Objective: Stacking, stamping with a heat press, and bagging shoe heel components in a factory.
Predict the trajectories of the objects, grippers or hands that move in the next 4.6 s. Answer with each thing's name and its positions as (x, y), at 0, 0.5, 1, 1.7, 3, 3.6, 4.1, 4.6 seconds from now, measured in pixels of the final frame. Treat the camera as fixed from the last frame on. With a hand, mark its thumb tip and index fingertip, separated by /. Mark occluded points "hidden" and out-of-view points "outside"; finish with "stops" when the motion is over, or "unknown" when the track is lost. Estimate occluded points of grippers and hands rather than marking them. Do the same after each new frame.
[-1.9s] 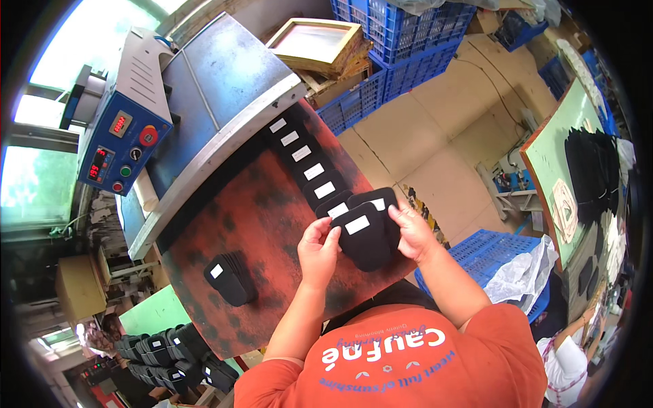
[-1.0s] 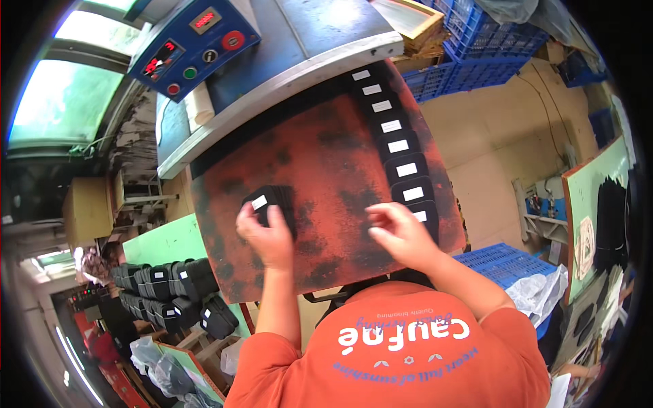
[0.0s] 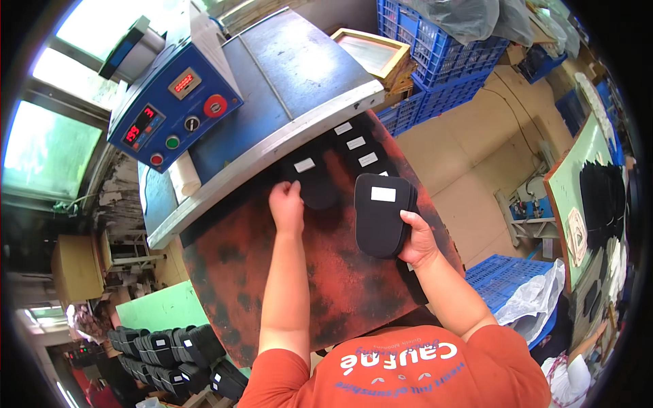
stack of black heel pieces: (384, 214) (375, 211) (375, 214) (375, 237) (410, 267) (379, 288) hidden hidden
stack of black heel pieces: (230, 381) (230, 381) (230, 381) (230, 381) (230, 381) (230, 381) (230, 381) (239, 371)
black heel piece with white label: (314, 182) (301, 159) stops
black heel piece with white label: hidden (329, 199) (310, 179) stops
black heel piece with white label: hidden hidden (329, 211) (320, 200) stops
black heel piece with white label: hidden hidden hidden hidden (369, 289) (364, 271) (359, 257) (359, 257)
left hand: (297, 182)/(297, 187) (309, 190)/(305, 184) (309, 201)/(306, 194) (324, 225)/(311, 215) (348, 275)/(337, 263) (359, 286)/(354, 285) (254, 221)/(241, 218) (243, 376)/(242, 379)
right hand: (399, 213)/(380, 199) (385, 203)/(376, 190) (388, 203)/(374, 193) (390, 226)/(383, 211) (422, 239)/(402, 242) (390, 261)/(380, 254) (337, 304)/(330, 296) (243, 371)/(244, 365)

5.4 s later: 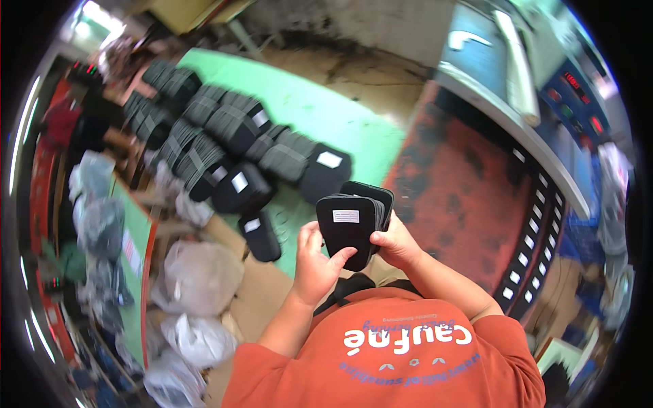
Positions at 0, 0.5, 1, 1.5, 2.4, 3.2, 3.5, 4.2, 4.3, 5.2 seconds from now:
stack of black heel pieces: (352, 224) (496, 234) (521, 251) (521, 248) (510, 257) (509, 271) (510, 272) (510, 275) (509, 275) (515, 293)
black heel piece with white label: hidden hidden (503, 178) (516, 173) stops
black heel piece with white label: hidden hidden hidden (508, 203) (514, 189) stops
black heel piece with white label: hidden hidden hidden hidden (548, 261) (541, 254) (543, 242) stops
black heel piece with white label: hidden hidden hidden hidden hidden hidden hidden (487, 277) (485, 278) (478, 252)
left hand: (354, 251)/(333, 224) (484, 235)/(490, 214) (499, 169)/(494, 167) (506, 188)/(503, 185) (505, 229)/(506, 222) (496, 222)/(495, 221) (490, 215)/(487, 206) (495, 258)/(497, 252) (492, 258)/(493, 255) (466, 262)/(467, 253)
right hand: (374, 236)/(362, 197) (507, 251)/(503, 228) (534, 267)/(523, 240) (534, 255)/(532, 241) (522, 260)/(521, 248) (519, 271)/(522, 262) (520, 278)/(523, 267) (514, 280)/(515, 265) (511, 281)/(513, 265) (527, 300)/(522, 284)

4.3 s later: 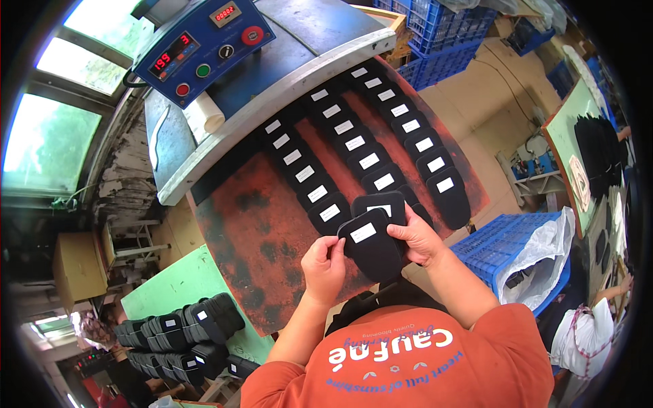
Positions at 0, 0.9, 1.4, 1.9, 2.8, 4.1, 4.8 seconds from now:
stack of black heel pieces: (383, 219) (420, 212) (342, 211) (306, 198) (311, 203) (317, 230) (346, 232)
black heel piece with white label: (371, 246) (345, 233) hidden hidden hidden hidden hidden
black heel piece with white label: hidden (365, 263) (347, 265) stops
black heel piece with white label: hidden hidden (264, 199) (235, 166) stops
black heel piece with white label: hidden hidden hidden (287, 209) (243, 180) stops
black heel piece with white label: hidden hidden hidden hidden (288, 212) (257, 193) (257, 193)
left hand: (341, 240)/(338, 238) (343, 255)/(336, 248) (264, 205)/(266, 206) (263, 198)/(259, 194) (258, 205)/(257, 206) (286, 232)/(279, 225) (297, 260)/(291, 253)
right hand: (386, 227)/(382, 201) (440, 200)/(418, 193) (366, 190)/(342, 188) (313, 181)/(309, 173) (305, 195)/(309, 180) (330, 202)/(319, 198) (355, 213)/(343, 208)

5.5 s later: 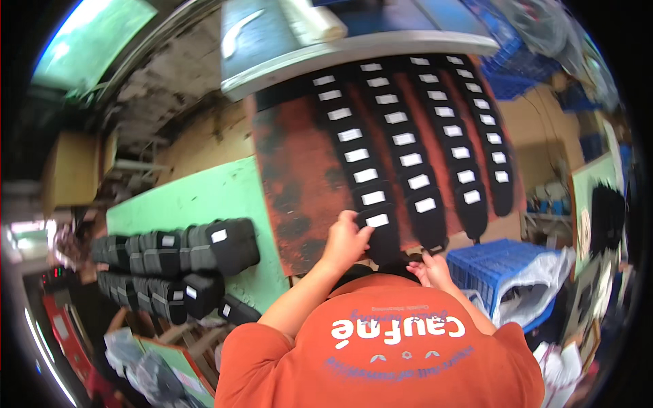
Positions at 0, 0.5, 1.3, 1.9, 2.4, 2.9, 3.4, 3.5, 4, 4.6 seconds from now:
red sliding heat press tray: (388, 158) (383, 130) hidden hidden hidden hidden hidden hidden hidden hidden
small stack of black heel pieces: (239, 311) (239, 311) (239, 316) (273, 291) stops
rubber band: hidden hidden hidden hidden (250, 296) (248, 313) hidden hidden hidden hidden
black heel piece with white label: (382, 236) (369, 175) stops
left hand: (369, 228)/(355, 216) (256, 292)/(245, 292) (244, 314)/(244, 314) (281, 295)/(271, 292) (249, 295)/(247, 296) (242, 314)/(240, 309) (239, 324)/(236, 312) (236, 326)/(230, 312) (247, 322)/(214, 301) (261, 317)/(242, 284)
right hand: (425, 250)/(418, 251) (431, 196)/(425, 197) (393, 86)/(389, 88) (347, 138)/(349, 141) (287, 267)/(288, 264) (297, 241)/(299, 241) (436, 91)/(415, 96) (434, 88)/(407, 91) (416, 84)/(388, 84) (410, 86)/(384, 86)

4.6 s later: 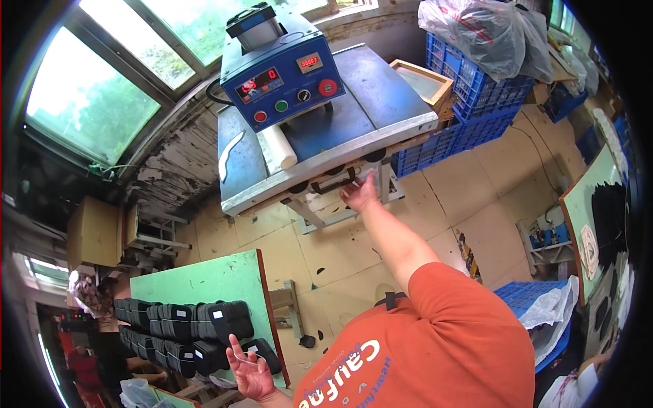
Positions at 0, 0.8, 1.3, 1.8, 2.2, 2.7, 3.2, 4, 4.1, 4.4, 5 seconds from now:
red sliding heat press tray: hidden (353, 182) (358, 198) (351, 216) stops
bundle of black heel pieces: hidden hidden hidden (382, 283) (342, 289) (308, 261) (301, 268) (311, 284) (312, 284) (319, 279) (274, 343)
left hand: (238, 371)/(226, 347) (319, 217)/(320, 211) (339, 203)/(337, 198) (373, 278)/(380, 257) (303, 199)/(295, 203) (290, 228)/(297, 224) (292, 225)/(280, 211) (277, 289)/(301, 270) (284, 292)/(299, 265) (276, 309)/(278, 272) (275, 356)/(269, 359)
right hand: (372, 169)/(351, 174) (376, 239)/(367, 254) (388, 279)/(381, 283) (396, 291)/(388, 291) (346, 300)/(351, 281) (317, 276)/(324, 255) (320, 281)/(310, 258) (333, 298)/(314, 264) (338, 294)/(315, 264) (338, 285)/(313, 264) (272, 340)/(272, 342)

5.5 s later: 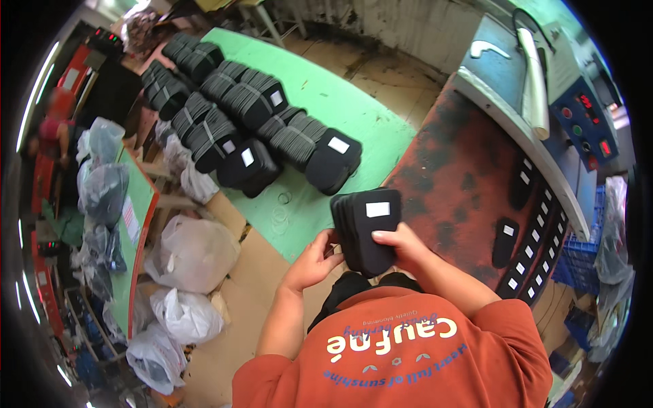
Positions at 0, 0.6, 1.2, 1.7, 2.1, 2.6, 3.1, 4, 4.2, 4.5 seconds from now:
bundle of black heel pieces: (371, 231) (448, 201) (511, 296) (497, 339) outside hidden hidden hidden hidden hidden
bunch of black heel pieces: (521, 184) (521, 184) (521, 184) (521, 184) (521, 184) (521, 184) (493, 181) (510, 277) (518, 272) (529, 300)
rubber band: hidden hidden (474, 257) (487, 323) hidden hidden hidden hidden hidden hidden
left hand: (336, 246)/(336, 229) (442, 197)/(445, 166) (459, 240)/(461, 247) (467, 314)/(476, 316) (455, 350)/(461, 348) (513, 191)/(507, 182) (493, 169)/(491, 160) (530, 220)/(530, 215) (520, 246)/(514, 248) (546, 210)/(546, 194)
right hand: (375, 236)/(372, 207) (441, 225)/(470, 180) (514, 287)/(506, 265) (484, 353)/(509, 328) outside (498, 334)/(506, 330) (481, 245)/(511, 237) (494, 284)/(506, 282) (506, 289)/(515, 283) (520, 299)/(531, 294)

